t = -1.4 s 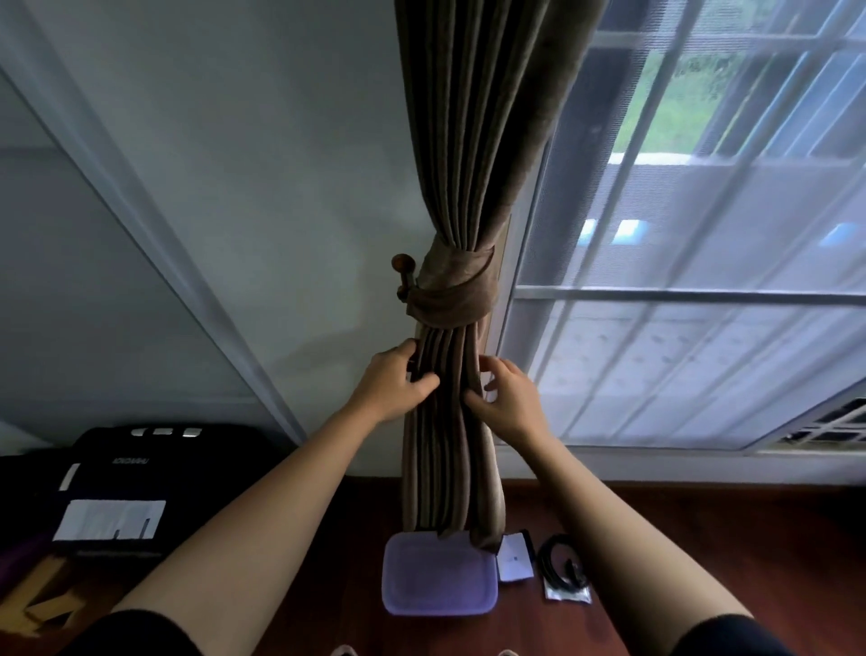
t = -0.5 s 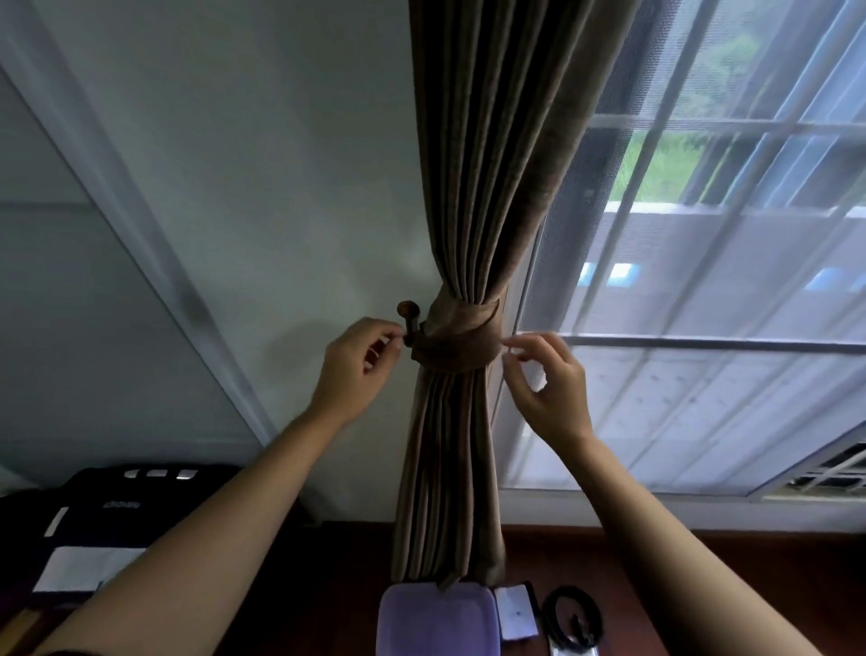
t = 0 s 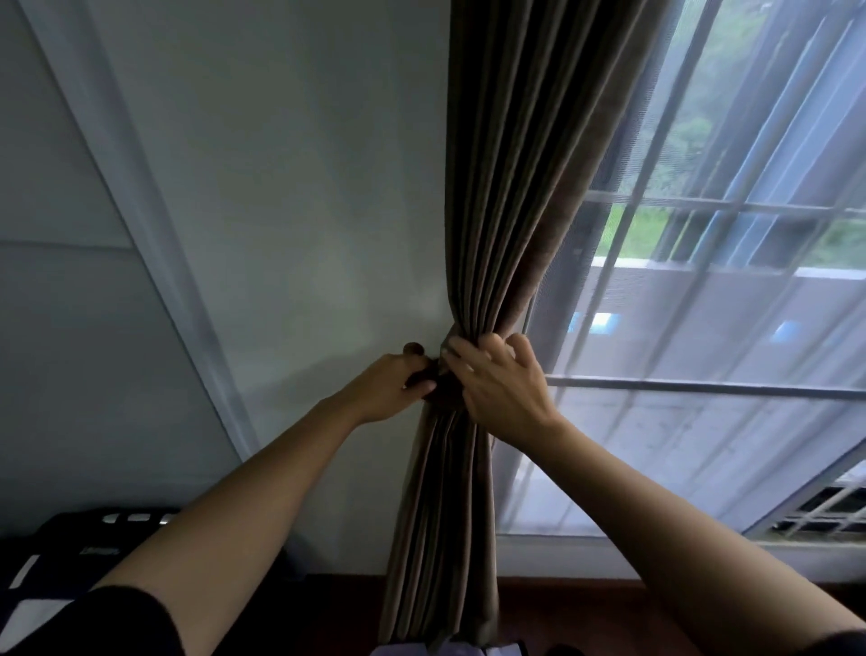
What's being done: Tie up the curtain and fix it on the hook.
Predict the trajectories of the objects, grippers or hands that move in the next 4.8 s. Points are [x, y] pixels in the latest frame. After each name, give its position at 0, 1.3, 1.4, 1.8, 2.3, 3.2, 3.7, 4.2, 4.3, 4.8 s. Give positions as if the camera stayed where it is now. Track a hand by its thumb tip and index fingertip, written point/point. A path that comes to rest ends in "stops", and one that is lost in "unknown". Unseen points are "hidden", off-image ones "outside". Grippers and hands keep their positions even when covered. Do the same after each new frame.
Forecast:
left hand: [432, 379]/[430, 378] [419, 409]/[422, 401] [425, 406]/[425, 394] [428, 389]/[437, 383] [426, 386]/[432, 388] [442, 382]/[436, 376] [447, 394]/[444, 384] [429, 419]/[422, 403] [406, 401]/[409, 387] [429, 375]/[428, 373]
right hand: [470, 373]/[456, 354] [485, 395]/[480, 397] [480, 398]/[475, 398] [473, 396]/[471, 395] [480, 399]/[475, 397] [485, 383]/[467, 336] [475, 370]/[469, 344] [497, 355]/[496, 355] [515, 364]/[514, 361] [493, 362]/[494, 352]

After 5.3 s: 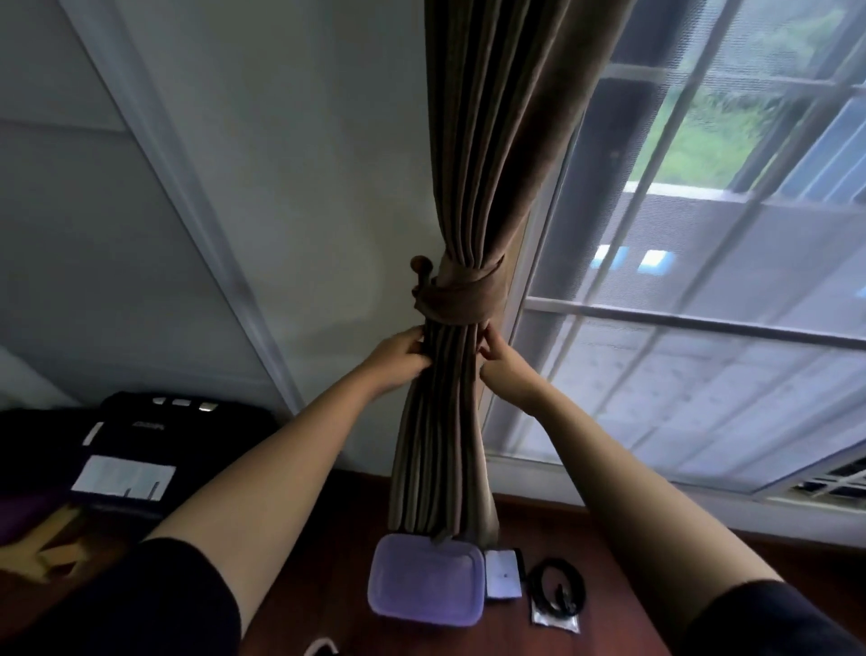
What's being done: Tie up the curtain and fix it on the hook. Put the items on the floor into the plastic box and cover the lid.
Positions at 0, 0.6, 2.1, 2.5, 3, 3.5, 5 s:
brown pleated curtain: [470, 252] [449, 333] [435, 449] [427, 459] [437, 509] stops
purple plastic box: [426, 583] [426, 583] [426, 583] [426, 583] [429, 591] [418, 600] outside
purple plastic lid: [426, 578] [426, 578] [426, 578] [426, 578] [428, 587] [419, 596] outside
left hand: [433, 362]/[440, 337] [436, 365]/[430, 367] [422, 513]/[402, 489] [413, 514]/[402, 505] [401, 535]/[389, 520] [378, 586]/[365, 576] [488, 639]/[468, 640]
right hand: [477, 368]/[471, 317] [465, 365]/[452, 329] [448, 527]/[475, 489] [446, 527]/[457, 510] [456, 555]/[472, 528] [463, 596]/[476, 572] outside

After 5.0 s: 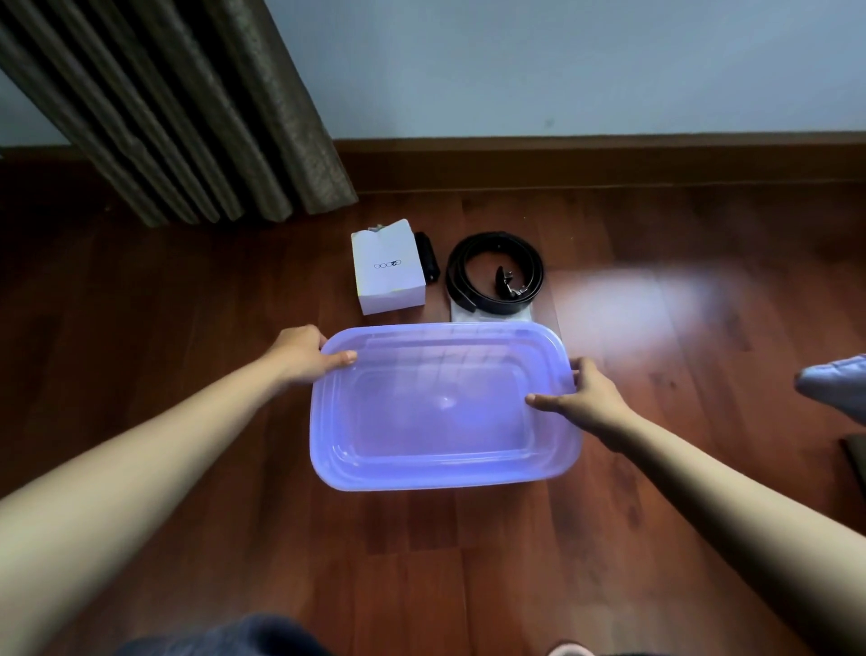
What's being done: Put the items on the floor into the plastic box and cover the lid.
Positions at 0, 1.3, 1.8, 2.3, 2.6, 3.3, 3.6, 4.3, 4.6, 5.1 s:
purple plastic lid: [444, 403] [188, 364] [230, 394] [244, 368] stops
small white cardboard box: [388, 266] [388, 266] [388, 266] [388, 266] [392, 265] [416, 392] [392, 377] [445, 360] stops
coiled black belt: [495, 273] [495, 273] [495, 273] [495, 273] [495, 273] [495, 273] [495, 273] [499, 271] [515, 269] [527, 252]
left hand: [359, 353]/[325, 367] [145, 337]/[131, 300] [195, 367]/[175, 359] [360, 282]/[344, 247] [389, 300]/[390, 256] [359, 432]/[401, 389] [328, 454]/[377, 394] [501, 268]/[454, 275] [507, 274]/[462, 253] [502, 257]/[488, 235]
right hand: [526, 399]/[560, 370] [424, 342]/[439, 295] [457, 368]/[474, 318] [506, 352]/[528, 318] [527, 352]/[546, 318] [541, 353]/[539, 324] [554, 365]/[538, 327] [551, 364]/[538, 321] [547, 364]/[538, 321] [550, 352]/[535, 323]

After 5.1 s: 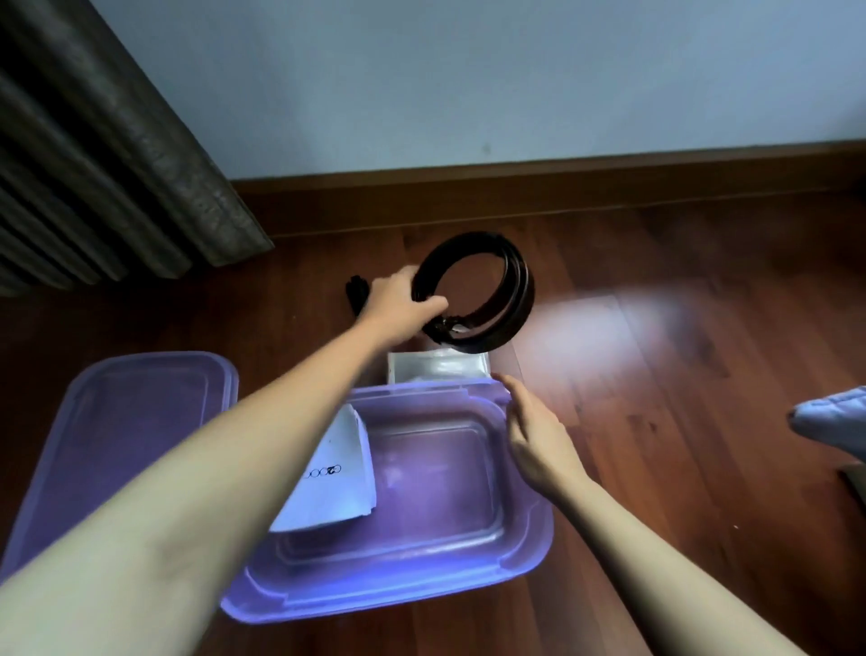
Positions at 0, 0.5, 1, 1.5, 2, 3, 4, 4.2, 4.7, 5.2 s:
coiled black belt: [474, 292] [455, 489] [451, 474] stops
small black cylinder: [357, 293] [357, 293] [357, 293] [357, 293] [362, 305] [460, 479] hidden hidden hidden hidden
silvery white packet: [438, 367] [438, 367] [438, 367] [438, 367] [438, 367] [438, 367] [443, 401] [409, 457] [395, 484] [374, 491]
left hand: [443, 301]/[427, 277] [424, 447]/[448, 413] [407, 442]/[414, 442] [456, 363]/[433, 375] [364, 319]/[356, 307] [477, 421]/[457, 428] [433, 468]/[429, 421] [356, 457]/[347, 406] [341, 524]/[346, 433] [171, 385]/[154, 365]
right hand: [511, 408]/[491, 374] [511, 400]/[494, 375] [486, 442]/[491, 378] [489, 436]/[492, 378] [490, 437]/[493, 378] [493, 439]/[490, 379] [443, 411]/[437, 388] [416, 476]/[420, 417] [394, 495]/[392, 438] [373, 465]/[387, 412]

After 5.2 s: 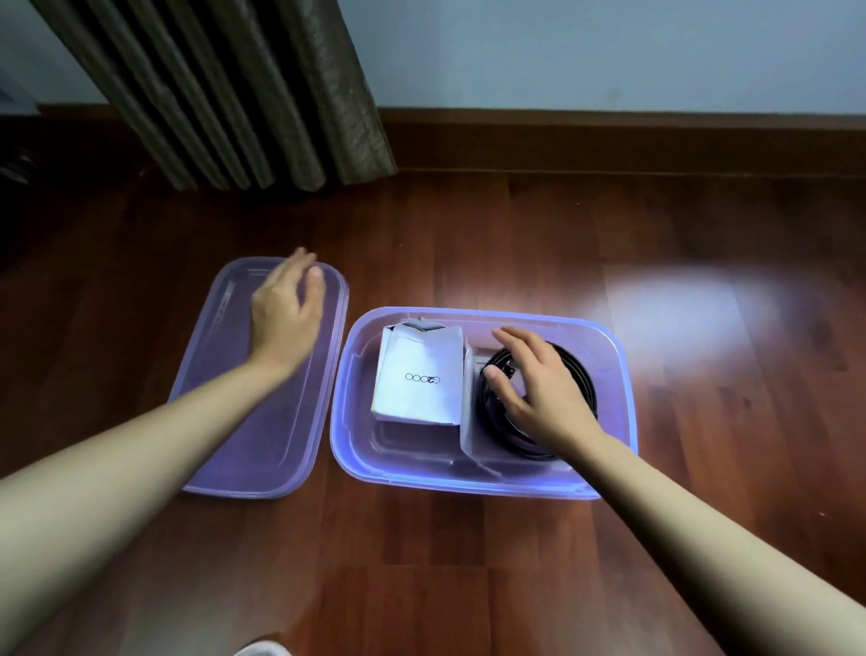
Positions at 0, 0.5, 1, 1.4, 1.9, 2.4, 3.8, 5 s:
purple plastic box: [480, 406] [480, 406] [480, 406] [480, 406] [480, 406] [480, 406] [398, 378] outside
purple plastic lid: [254, 372] [260, 376] [249, 372] [248, 319] [504, 378] [485, 396] [397, 365] outside
left hand: [312, 277]/[296, 261] [284, 347]/[187, 332] [205, 318]/[168, 332] [251, 236]/[255, 227] [522, 316]/[521, 274] [507, 323]/[511, 287] [251, 297]/[275, 341] outside
right hand: [480, 371]/[489, 334] [417, 434]/[438, 400] [417, 432]/[430, 376] [523, 302]/[520, 285] [634, 348]/[629, 343] [620, 374]/[619, 406] [510, 315]/[511, 341] [20, 320]/[41, 247]

